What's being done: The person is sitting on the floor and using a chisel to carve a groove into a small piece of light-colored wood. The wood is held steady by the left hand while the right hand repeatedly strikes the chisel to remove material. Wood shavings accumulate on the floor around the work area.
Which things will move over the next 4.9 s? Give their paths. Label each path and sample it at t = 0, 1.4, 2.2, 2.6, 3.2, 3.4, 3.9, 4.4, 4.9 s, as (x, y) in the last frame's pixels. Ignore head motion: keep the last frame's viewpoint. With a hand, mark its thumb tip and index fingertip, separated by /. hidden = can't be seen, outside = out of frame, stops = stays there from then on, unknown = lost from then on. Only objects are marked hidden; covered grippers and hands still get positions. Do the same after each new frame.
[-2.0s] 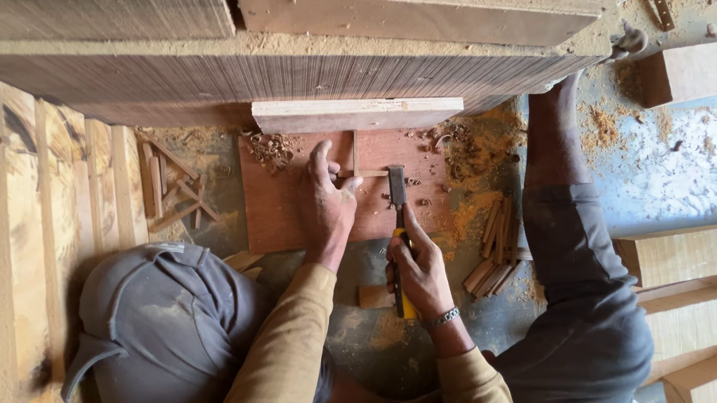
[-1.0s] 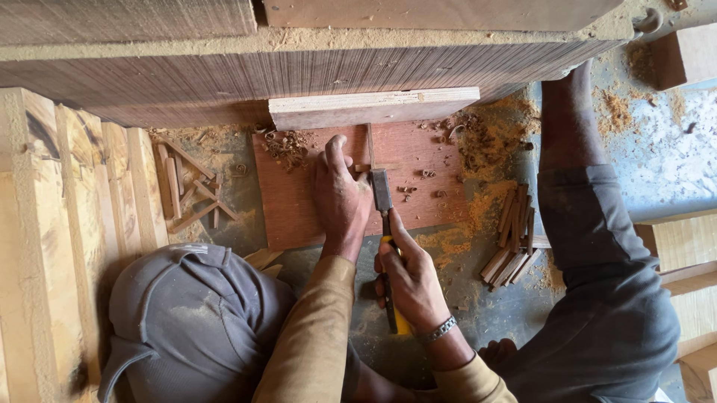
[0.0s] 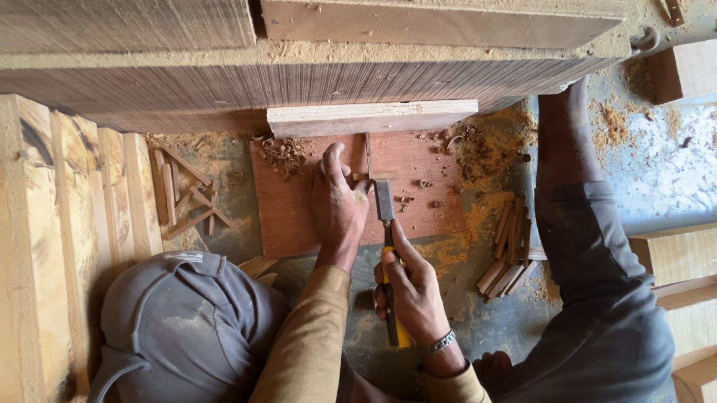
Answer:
yellow and black handled chisel: (390, 260) (379, 227) (408, 222) (418, 244) (396, 266) (391, 264) (381, 254) (380, 221) (394, 260)
left hand: (370, 181)/(342, 148) (365, 178)/(338, 146) (373, 183)/(353, 149) (371, 177)/(360, 175) (375, 188)/(347, 161) (367, 187)/(345, 155) (362, 184)/(341, 152) (373, 191)/(344, 159) (363, 184)/(336, 149)
right hand: (387, 257)/(396, 220) (377, 225)/(384, 189) (416, 212)/(419, 182) (420, 238)/(428, 204) (396, 262)/(399, 225) (389, 257)/(392, 222) (378, 247)/(386, 216) (380, 206)/(375, 183) (391, 251)/(394, 218)

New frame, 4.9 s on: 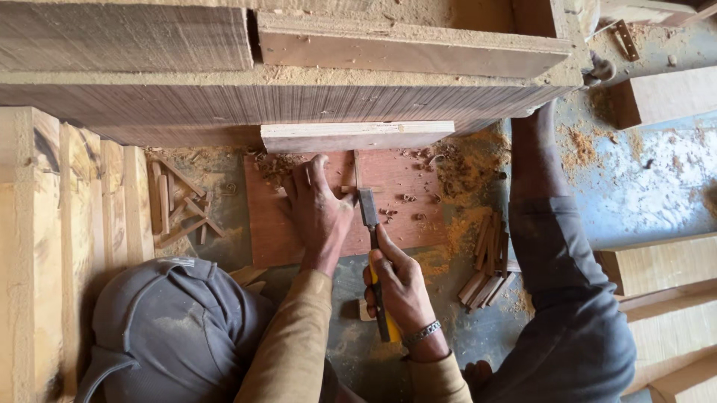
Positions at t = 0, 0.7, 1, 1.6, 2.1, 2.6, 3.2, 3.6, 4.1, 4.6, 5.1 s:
yellow and black handled chisel: (376, 263) (366, 236) (371, 257) (361, 250) (362, 249) (363, 234) (361, 239) (359, 218) (404, 261) (394, 265) (373, 265)
thin wooden strip: (357, 170) (351, 159) (354, 168) (349, 163) (353, 164) (351, 156) (350, 158) (344, 163) (348, 163) (354, 167) (352, 168)
left hand: (348, 193)/(322, 160) (353, 186)/(319, 156) (351, 186)/(317, 155) (337, 183)/(312, 149) (335, 184)/(312, 151) (341, 183)/(314, 151) (338, 184)/(314, 150) (348, 184)/(313, 151) (349, 181)/(342, 174) (362, 194)/(328, 163) (349, 192)/(323, 164)
right hand: (374, 254)/(377, 224) (361, 221)/(363, 195) (369, 243)/(372, 213) (356, 239)/(364, 207) (359, 238)/(364, 207) (360, 218)/(361, 193) (359, 224)/(358, 196) (354, 202)/(349, 187) (404, 258)/(429, 218) (397, 259)/(405, 218) (373, 245)/(378, 211)

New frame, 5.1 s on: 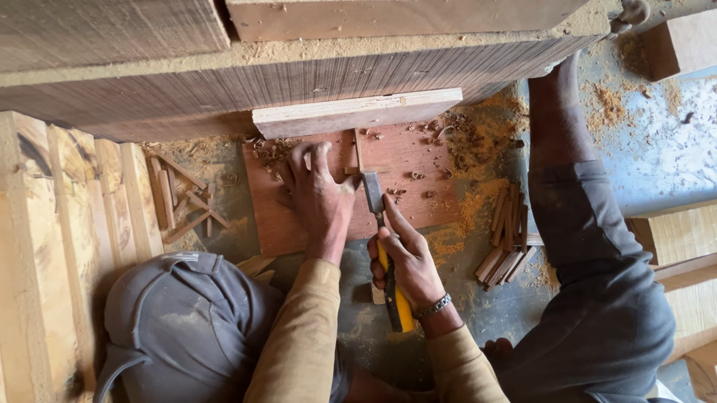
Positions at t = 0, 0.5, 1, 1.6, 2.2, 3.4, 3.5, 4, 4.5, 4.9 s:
yellow and black handled chisel: (385, 251) (374, 251) (365, 237) (371, 246) (366, 227) (395, 241) (405, 246) (400, 249) (384, 251) (381, 250)
left hand: (357, 176)/(327, 148) (352, 171)/(318, 140) (353, 161)/(315, 139) (358, 168)/(316, 141) (356, 172)/(318, 145) (363, 178)/(339, 158) (358, 177)/(347, 174) (359, 175)/(344, 176) (349, 179)/(325, 158) (347, 179)/(323, 155)
right hand: (383, 231)/(388, 194) (370, 230)/(378, 194) (363, 216)/(372, 178) (369, 225)/(371, 183) (364, 208)/(366, 169) (386, 223)/(404, 181) (396, 238)/(412, 188) (397, 263)/(406, 217) (385, 255)/(384, 215) (387, 252)/(381, 214)

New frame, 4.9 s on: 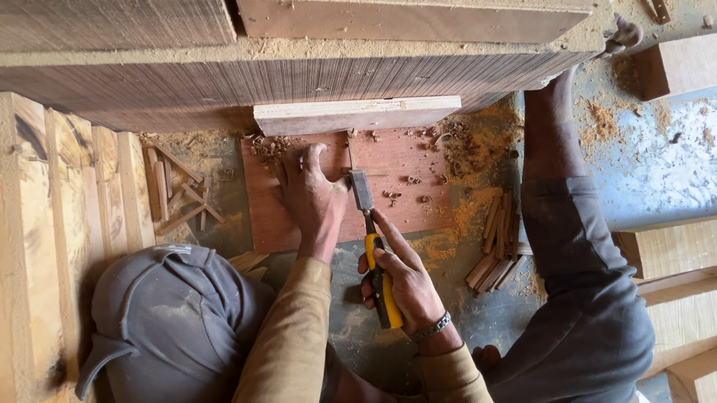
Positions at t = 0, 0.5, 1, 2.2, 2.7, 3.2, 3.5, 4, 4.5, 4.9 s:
yellow and black handled chisel: (374, 247) (371, 248) (368, 225) (368, 227) (365, 220) (358, 208) (362, 210) (405, 236) (388, 251) (379, 254)
left hand: (343, 177)/(321, 152) (344, 177)/(320, 147) (357, 178)/(320, 148) (351, 168)/(313, 141) (339, 168)/(317, 140) (333, 164)/(313, 140) (351, 180)/(315, 140) (351, 173)/(339, 167) (364, 182)/(325, 155) (358, 178)/(325, 153)
right hand: (380, 250)/(375, 212) (366, 243)/(373, 209) (362, 216)/(369, 183) (365, 224)/(369, 189) (361, 212)/(366, 178) (356, 202)/(361, 169) (363, 198)/(363, 171) (396, 243)/(397, 225) (390, 268)/(392, 231) (378, 272)/(386, 227)

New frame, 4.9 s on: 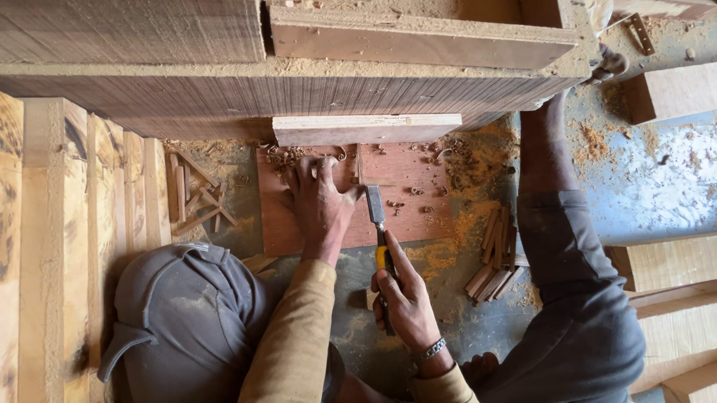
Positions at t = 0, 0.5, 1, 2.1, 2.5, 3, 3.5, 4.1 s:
yellow and black handled chisel: (383, 257) (377, 253) (367, 243) (371, 244) (365, 211) (366, 222) (364, 218) (429, 254)
left hand: (364, 185)/(334, 161) (355, 186)/(330, 160) (350, 184)/(327, 159) (354, 175)/(323, 155) (358, 179)/(321, 155) (356, 173)/(323, 155) (358, 179)/(321, 154) (352, 176)/(346, 164)
right hand: (382, 274)/(390, 232) (378, 267)/(383, 230) (366, 255)/(375, 220) (370, 248)/(377, 213) (368, 224)/(371, 184) (365, 229)/(371, 195) (363, 219)/(367, 187) (434, 254)/(442, 222)

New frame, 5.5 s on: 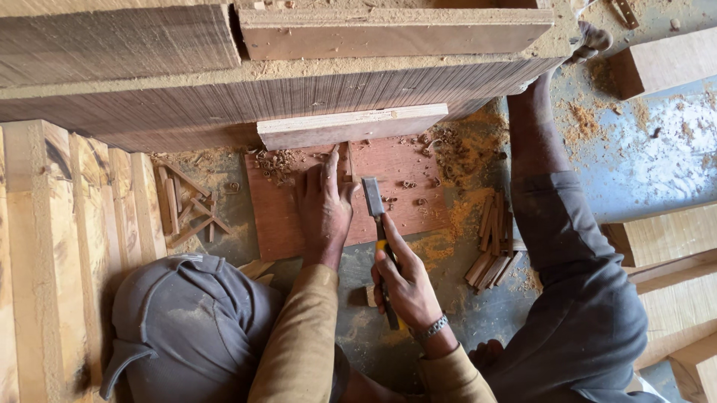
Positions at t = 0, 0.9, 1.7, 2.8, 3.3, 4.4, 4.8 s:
yellow and black handled chisel: (383, 252) (370, 246) (360, 227) (364, 217) (368, 221) (403, 230) (376, 241)
left hand: (359, 185)/(331, 151) (348, 181)/(326, 143) stops
right hand: (378, 253)/(386, 213) (367, 241)/(368, 205) (354, 216)/(363, 181) (360, 212)/(364, 178) (361, 213)/(365, 182) (397, 249)/(401, 224) (374, 263)/(385, 223)

